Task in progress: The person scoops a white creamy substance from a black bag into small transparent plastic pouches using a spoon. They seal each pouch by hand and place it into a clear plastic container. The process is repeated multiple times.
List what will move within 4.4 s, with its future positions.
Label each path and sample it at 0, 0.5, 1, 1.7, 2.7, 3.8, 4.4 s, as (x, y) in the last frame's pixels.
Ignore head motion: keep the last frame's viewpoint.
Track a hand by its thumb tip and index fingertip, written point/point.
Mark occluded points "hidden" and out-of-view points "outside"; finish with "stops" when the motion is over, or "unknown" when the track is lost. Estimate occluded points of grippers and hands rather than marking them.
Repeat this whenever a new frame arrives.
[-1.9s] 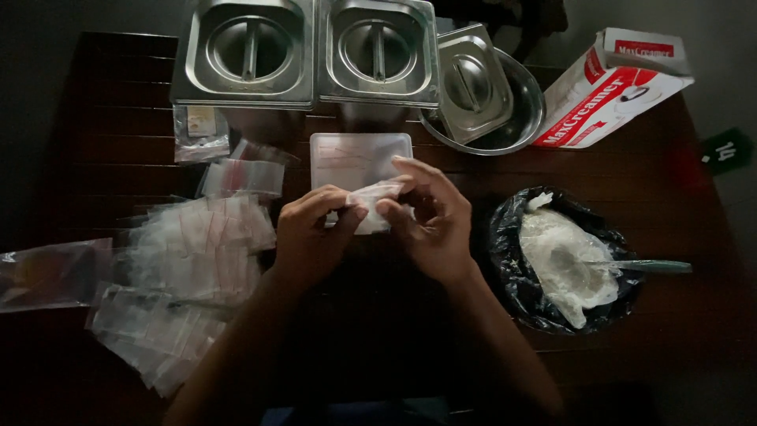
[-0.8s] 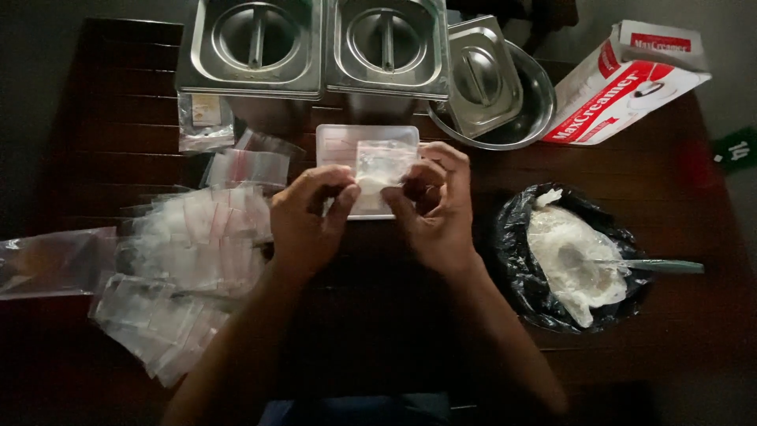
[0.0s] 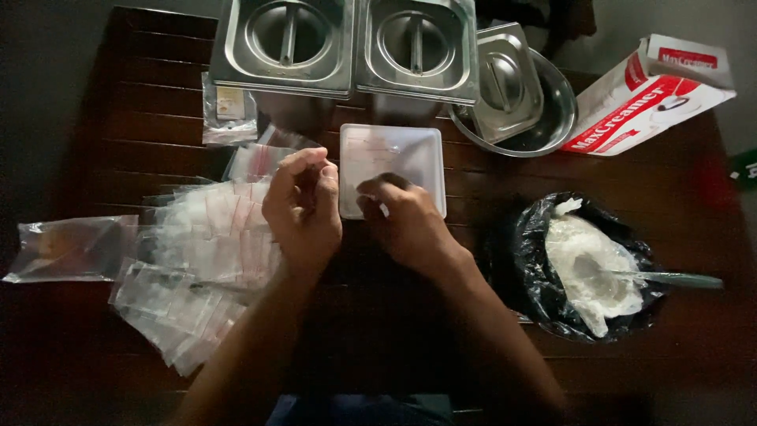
small clear zip pouch: hidden hidden hidden hidden (215, 218) (274, 237) (449, 254)
left hand: (327, 170)/(322, 153) (336, 175)/(332, 157) (353, 176)/(359, 157) (221, 250)/(232, 197) (233, 236)/(231, 185) (306, 254)/(286, 224) (469, 281)/(455, 250)
right hand: (362, 200)/(356, 195) (363, 210)/(371, 187) (358, 275)/(363, 268) (372, 296)/(366, 270) (342, 285)/(364, 266) (366, 278)/(358, 252) (484, 234)/(499, 210)

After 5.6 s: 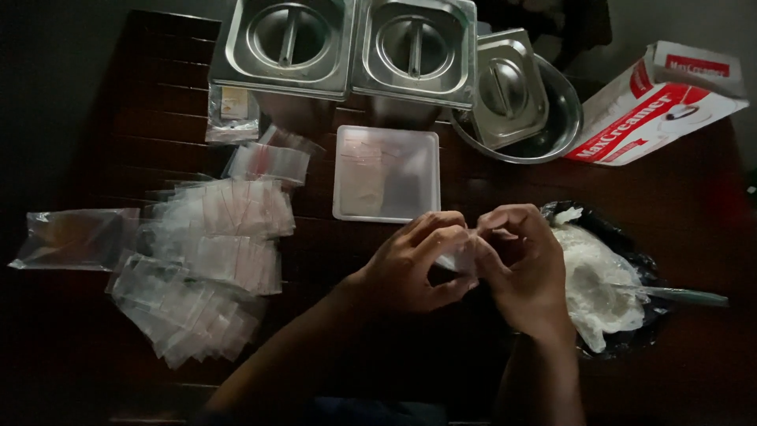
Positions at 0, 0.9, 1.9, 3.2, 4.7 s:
small clear zip pouch: (458, 257) (449, 255) (447, 255) (479, 259) (511, 253)
metal spoon: (659, 292) (659, 292) (659, 292) (659, 292) (643, 285)
left hand: (478, 276)/(473, 238) (477, 274)/(466, 231) (473, 272)/(468, 238) (506, 281)/(498, 245) (538, 272)/(537, 232)
right hand: (473, 238)/(485, 220) (464, 234)/(478, 245) (466, 239)/(479, 238) outside (659, 259)/(650, 271)

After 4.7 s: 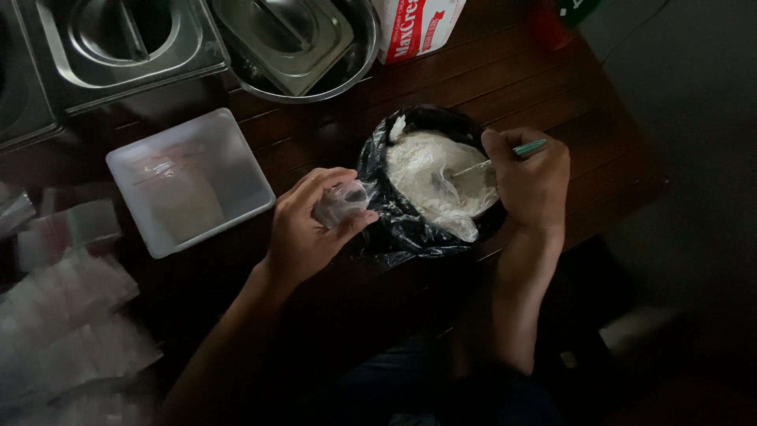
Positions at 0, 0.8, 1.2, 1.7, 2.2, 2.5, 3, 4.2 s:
small clear zip pouch: (342, 205) (323, 207) (322, 205) (325, 212) (327, 216) (333, 217) (332, 214) (326, 216)
metal spoon: (486, 163) (445, 178) (409, 167) (431, 153) (428, 149) (429, 150) (440, 142) (417, 161)
left hand: (375, 209)/(356, 171) (359, 210)/(340, 172) (356, 206)/(339, 170) (359, 225)/(335, 180) (362, 223)/(340, 185) (367, 223)/(344, 186) (365, 219)/(342, 183) (358, 216)/(328, 181)
right hand: (485, 134)/(484, 148) (431, 162)/(441, 164) (406, 153)/(402, 152) (449, 130)/(441, 142) (441, 114)/(436, 135) (436, 116)/(430, 142) (455, 102)/(444, 128) (461, 111)/(449, 151)

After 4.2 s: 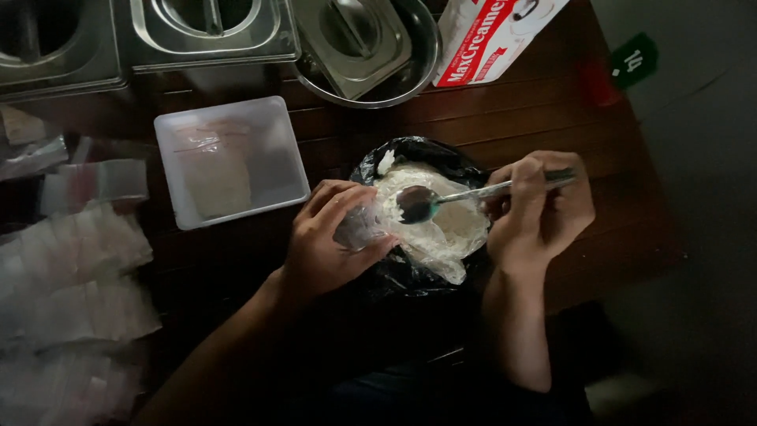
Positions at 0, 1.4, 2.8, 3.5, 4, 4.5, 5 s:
small clear zip pouch: (363, 225) (348, 221) (362, 225) (361, 225) (364, 227) (361, 226) (356, 227)
metal spoon: (479, 193) (415, 229) (473, 180) (551, 175) (522, 186) (466, 198) (442, 217)
left hand: (394, 232)/(373, 191) (382, 225)/(347, 185) (390, 233)/(369, 192) (396, 235)/(369, 194) (398, 237)/(373, 195) (396, 237)/(366, 194) (391, 228)/(359, 191)
right hand: (529, 152)/(505, 187) (462, 276)/(460, 250) (505, 145)/(487, 160) (612, 144)/(592, 148) (582, 153)/(560, 153) (514, 173)/(504, 161) (475, 209)/(473, 188)

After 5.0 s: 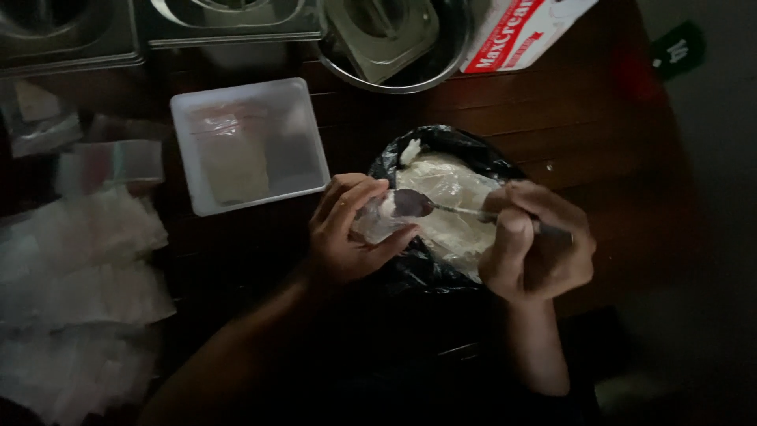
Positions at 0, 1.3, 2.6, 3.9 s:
metal spoon: (475, 213) (554, 180) (570, 185) (453, 220)
left hand: (416, 222)/(385, 181) (428, 229)/(401, 180) (426, 237)/(403, 192) (412, 220)/(382, 176)
right hand: (513, 206)/(511, 183) (600, 150)/(569, 160) (652, 149)/(615, 157) (510, 273)/(497, 237)

